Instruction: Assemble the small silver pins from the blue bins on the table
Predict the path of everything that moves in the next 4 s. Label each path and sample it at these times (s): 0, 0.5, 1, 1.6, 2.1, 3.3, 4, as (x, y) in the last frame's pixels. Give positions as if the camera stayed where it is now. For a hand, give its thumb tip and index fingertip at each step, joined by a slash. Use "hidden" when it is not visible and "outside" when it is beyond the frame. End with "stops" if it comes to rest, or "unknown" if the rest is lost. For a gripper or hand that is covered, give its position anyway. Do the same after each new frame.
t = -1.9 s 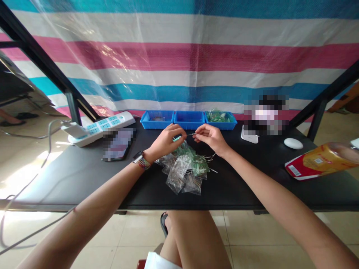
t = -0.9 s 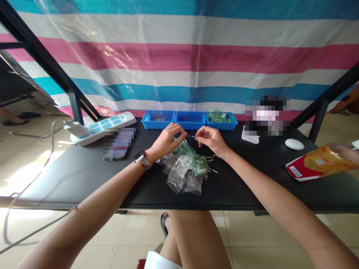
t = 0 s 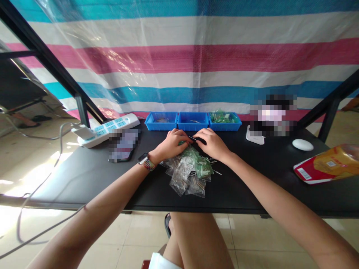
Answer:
small silver pin: hidden (195, 144) (195, 148) (200, 136) (194, 135) (194, 136) (197, 125)
left hand: (188, 143)/(193, 144) (188, 141)/(192, 141) (188, 139)/(190, 141) (188, 139)/(191, 140) (191, 137)/(191, 139) (190, 136)/(188, 138) (188, 138)/(188, 140)
right hand: (197, 141)/(191, 140) (202, 140)/(200, 143) (201, 146)/(197, 146) (202, 140)/(195, 136) (198, 134)/(198, 136) (198, 134)/(199, 137) (201, 130)/(203, 128)

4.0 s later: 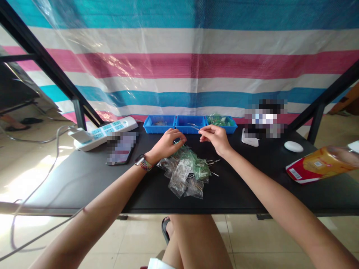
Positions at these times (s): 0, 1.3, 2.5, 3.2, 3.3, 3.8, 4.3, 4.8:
small silver pin: hidden hidden (193, 139) (193, 138) (193, 138) (199, 121) hidden hidden
left hand: (186, 140)/(187, 143) (181, 143)/(182, 143) (193, 141)/(189, 140) (190, 137)/(187, 141) (190, 137)/(186, 142) (183, 143)/(187, 142) (181, 146)/(183, 145) (188, 140)/(187, 141)
right hand: (200, 132)/(201, 131) (196, 145)/(190, 145) (190, 142)/(193, 140) (195, 136)/(196, 138) (195, 138)/(198, 136) (201, 131)/(200, 125) (197, 142)/(193, 141) (193, 142)/(194, 140)

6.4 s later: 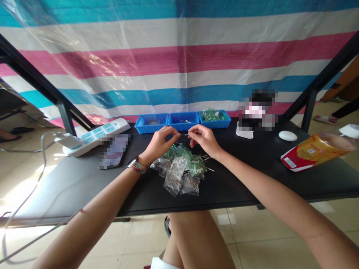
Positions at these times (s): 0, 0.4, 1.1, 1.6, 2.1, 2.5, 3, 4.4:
small silver pin: (184, 134) (188, 124) hidden hidden hidden hidden hidden hidden
small silver pin: hidden hidden (177, 142) (182, 135) (185, 133) (185, 133) (184, 133) hidden
left hand: (180, 135)/(178, 139) (176, 138)/(178, 139) (176, 142)/(177, 142) (180, 133)/(177, 133) (182, 135)/(179, 133) (181, 135)/(179, 137) (181, 135)/(179, 137) (176, 143)/(178, 146)
right hand: (187, 133)/(190, 134) (191, 129)/(192, 127) (193, 135)/(189, 134) (184, 139)/(185, 137) (187, 131)/(189, 136) (187, 131)/(189, 137) (187, 132)/(190, 136) (185, 145)/(181, 145)

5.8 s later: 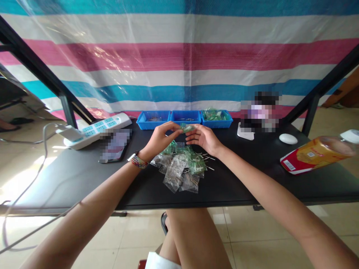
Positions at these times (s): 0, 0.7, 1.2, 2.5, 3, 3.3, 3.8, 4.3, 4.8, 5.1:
small green plastic bag: (187, 129) (210, 114) (211, 113) (211, 113) hidden hidden hidden hidden hidden hidden
small clear plastic bag: hidden hidden (177, 148) (188, 133) (156, 116) stops
small silver pin: hidden hidden hidden hidden hidden (198, 153) (197, 148) (190, 138) (187, 134) (188, 134)
left hand: (183, 130)/(181, 133) (170, 135)/(174, 137) (181, 146)/(180, 146) (185, 134)/(187, 134) (157, 113)/(153, 112) (157, 114)/(151, 109) (166, 121)/(164, 117) (190, 139)/(189, 140) (185, 137)/(184, 137) (188, 137)/(186, 136)
right hand: (193, 124)/(190, 127) (215, 117)/(214, 113) (208, 123)/(206, 119) (191, 129)/(190, 126) (196, 149)/(193, 148) (201, 155)/(200, 154) (198, 148)/(199, 147) (189, 136)/(192, 136) stops

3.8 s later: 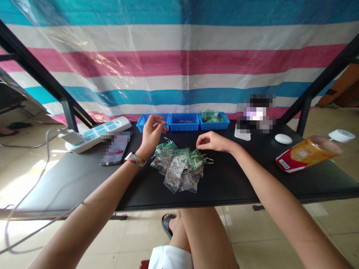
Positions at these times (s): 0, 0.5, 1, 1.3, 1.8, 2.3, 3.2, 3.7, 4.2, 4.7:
small silver pin: (196, 149) (189, 140) (185, 137) (187, 136) (188, 137) (186, 136) hidden hidden hidden hidden
small silver pin: hidden hidden hidden hidden hidden hidden (170, 139) (174, 136) (174, 131) (179, 133)
left hand: (165, 124)/(163, 120) (189, 141)/(188, 142) (184, 140)/(183, 140) (187, 139)/(184, 138) (186, 140)/(184, 139) (184, 135)/(181, 140) (164, 139)/(173, 137) (170, 138)/(172, 138) (179, 133)/(173, 132) (179, 128)/(174, 132)
right hand: (197, 149)/(197, 148) (187, 138)/(190, 139) (185, 141)/(187, 136) (186, 139)/(189, 137) (189, 133)/(193, 141) (187, 138)/(192, 137) (194, 142)/(190, 143) (193, 141)/(189, 141) (191, 144)/(185, 143) (193, 138)/(189, 138)

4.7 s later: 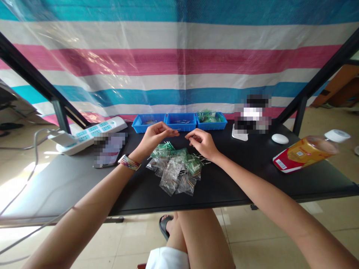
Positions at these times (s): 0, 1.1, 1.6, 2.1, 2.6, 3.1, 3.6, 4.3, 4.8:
small silver pin: (176, 134) (183, 138) (184, 136) (184, 135) (183, 136) (182, 138) (186, 121) hidden hidden
green bag of pins: (165, 149) (165, 149) (165, 149) (165, 149) (165, 149) (165, 149) (165, 149) (171, 143) (178, 131)
left hand: (176, 129)/(171, 133) (185, 138)/(185, 131) (184, 137)/(181, 137) (182, 135)/(179, 143) (181, 136)/(178, 140) (180, 133)/(176, 142) (166, 143)/(171, 142) (172, 134)/(169, 134) (172, 133)/(172, 129)
right hand: (190, 139)/(186, 139) (183, 142)/(183, 141) (185, 134)/(187, 140) (185, 136)/(188, 136) (186, 133)/(187, 141) (185, 140)/(188, 140) (192, 123)/(188, 123) (183, 143)/(171, 138) (180, 134)/(178, 136)

